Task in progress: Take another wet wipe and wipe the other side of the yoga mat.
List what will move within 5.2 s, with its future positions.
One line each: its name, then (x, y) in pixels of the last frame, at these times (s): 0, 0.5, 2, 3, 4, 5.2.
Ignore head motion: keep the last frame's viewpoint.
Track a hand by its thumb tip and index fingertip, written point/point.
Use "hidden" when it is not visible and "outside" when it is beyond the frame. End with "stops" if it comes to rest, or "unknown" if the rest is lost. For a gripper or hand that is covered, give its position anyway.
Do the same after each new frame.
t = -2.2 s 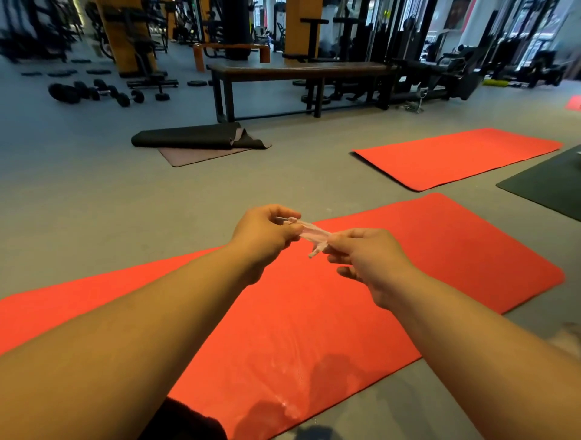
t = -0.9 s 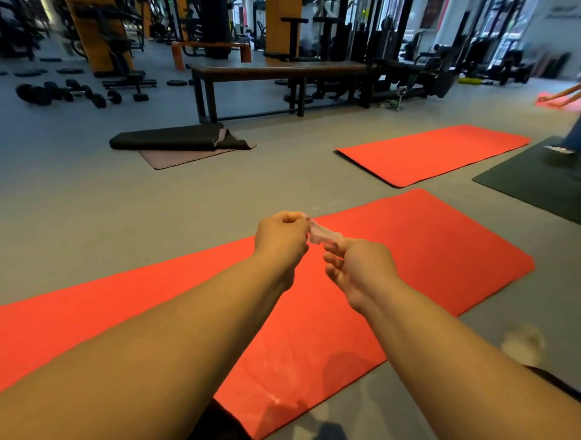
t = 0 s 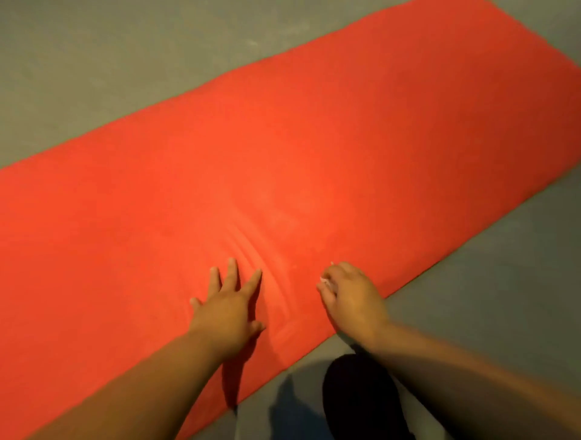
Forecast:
small white wet wipe: (325, 282) (295, 312) (319, 300) (321, 239) (322, 210) (303, 193)
left hand: (264, 322)/(259, 265) (261, 322)/(257, 263) (260, 322)/(259, 261) (245, 279)/(237, 211) (244, 281)/(238, 212) (234, 249)/(214, 187)
right hand: (323, 285)/(323, 286) (302, 319)/(299, 325) (326, 298)/(319, 297) (331, 237)/(327, 241) (328, 208)/(318, 207) (303, 192)/(302, 193)

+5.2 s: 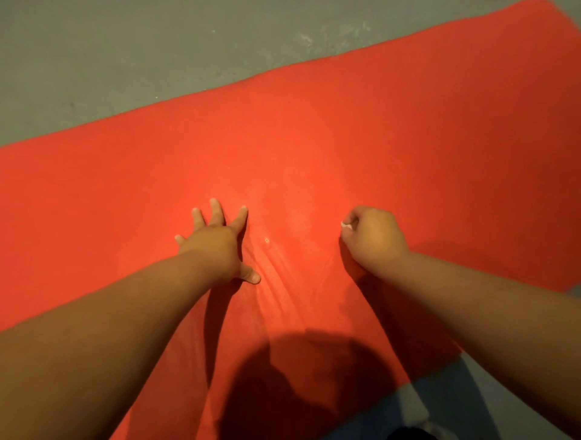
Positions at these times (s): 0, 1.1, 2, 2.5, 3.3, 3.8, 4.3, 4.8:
small white wet wipe: (347, 226) hidden hidden hidden (306, 136) (305, 113) (265, 116) hidden
left hand: (261, 283)/(246, 204) (237, 237)/(240, 199) (226, 209)/(205, 143) (213, 208)/(204, 144) (185, 184)/(178, 127) (182, 186)/(178, 122) (178, 184)/(163, 118) (179, 181)/(166, 114)
right hand: (348, 226)/(345, 225) (283, 259)/(279, 257) (286, 203)/(280, 199) (264, 196)/(254, 194) (311, 126)/(311, 129) (310, 111)/(310, 114) (273, 113)/(272, 113) (240, 122)/(234, 119)

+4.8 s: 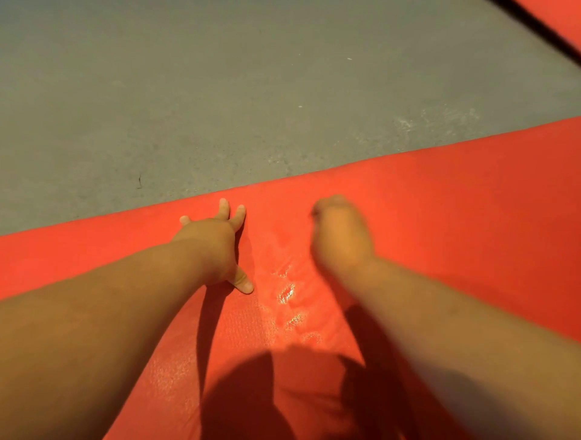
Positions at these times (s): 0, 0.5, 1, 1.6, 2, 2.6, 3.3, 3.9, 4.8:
small white wet wipe: hidden hidden hidden (362, 200) (356, 198) (347, 196) (282, 410) hidden hidden
left hand: (248, 292)/(242, 201) (245, 293)/(242, 200) (249, 294)/(246, 201) (221, 289)/(211, 203) (223, 287)/(213, 200) (223, 283)/(216, 197) (148, 402)/(175, 347) unknown
right hand: (328, 222)/(319, 213) (313, 309)/(305, 306) (305, 320)/(296, 316) (367, 196)/(362, 194) (291, 197)/(282, 195) (358, 192)/(353, 191) (296, 420)/(275, 409) unknown

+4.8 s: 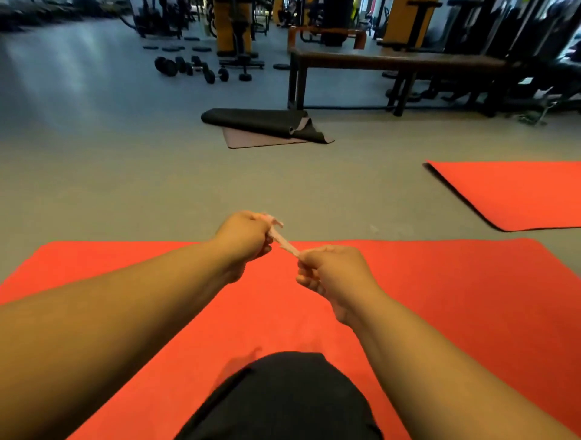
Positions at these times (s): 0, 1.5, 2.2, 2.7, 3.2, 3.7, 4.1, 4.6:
left hand: (271, 219)/(282, 226) (312, 361)/(312, 363) (302, 295)/(300, 297) (315, 296)/(316, 297) (334, 300)/(333, 302) (336, 297)/(337, 297) (367, 343)/(364, 347) (376, 340)/(376, 338)
right hand: (297, 260)/(299, 262) (335, 359)/(347, 329) (354, 375)/(363, 342) (396, 389)/(410, 359) (399, 413)/(421, 377) (399, 414)/(424, 386) (400, 413)/(425, 388) (437, 428)/(460, 398)

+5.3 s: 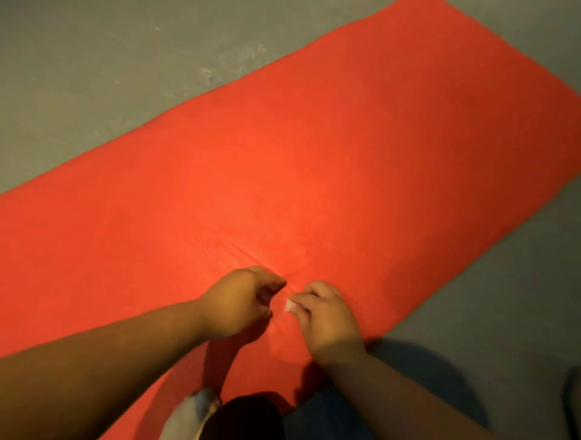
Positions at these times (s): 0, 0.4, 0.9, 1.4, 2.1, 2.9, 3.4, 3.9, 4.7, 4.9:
small white wet wipe: (290, 306) (346, 297) (364, 302) (381, 300) (368, 276) (361, 296) (414, 256) (463, 219) (424, 245) (475, 212)
left hand: (267, 308)/(283, 278) (257, 312)/(291, 244) (262, 311)/(305, 245) (307, 262)/(340, 221) (304, 313)/(297, 234) (303, 311)/(298, 229) (298, 313)/(294, 234) (351, 282)/(340, 212) (353, 265)/(341, 193) (354, 266)/(341, 193)
right hand: (292, 307)/(286, 308) (356, 298)/(350, 301) (373, 306)/(365, 308) (394, 305)/(384, 305) (379, 274)/(368, 276) (370, 292)/(364, 293) (399, 286)/(387, 283) (463, 218)/(467, 218) (434, 242)/(415, 236) (481, 215)/(478, 214)

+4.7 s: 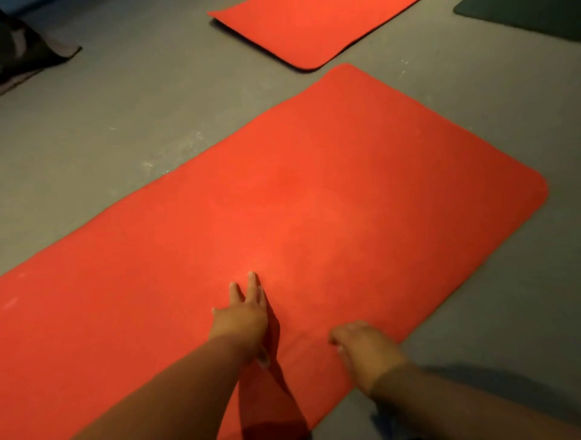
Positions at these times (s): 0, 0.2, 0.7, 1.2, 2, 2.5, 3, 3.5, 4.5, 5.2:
small white wet wipe: (333, 340) (391, 295) (427, 282) (419, 302) (367, 318) (342, 309) (318, 305) (296, 270) hidden hidden
left hand: (263, 366)/(257, 282) (264, 366)/(257, 282) (288, 354)/(297, 275) (288, 354)/(299, 272) (323, 311)/(307, 255) (288, 341)/(267, 283) (253, 415)/(232, 342) (242, 397)/(213, 340) (231, 275)/(235, 275) (291, 371)/(291, 375)
right hand: (341, 338)/(326, 329) (397, 299)/(394, 297) (438, 288)/(431, 290) (427, 303)/(420, 305) (379, 325)/(374, 330) (351, 319)/(350, 320) (326, 308)/(327, 312) (300, 272)/(297, 270) (308, 306)/(300, 273) (314, 306)/(309, 278)

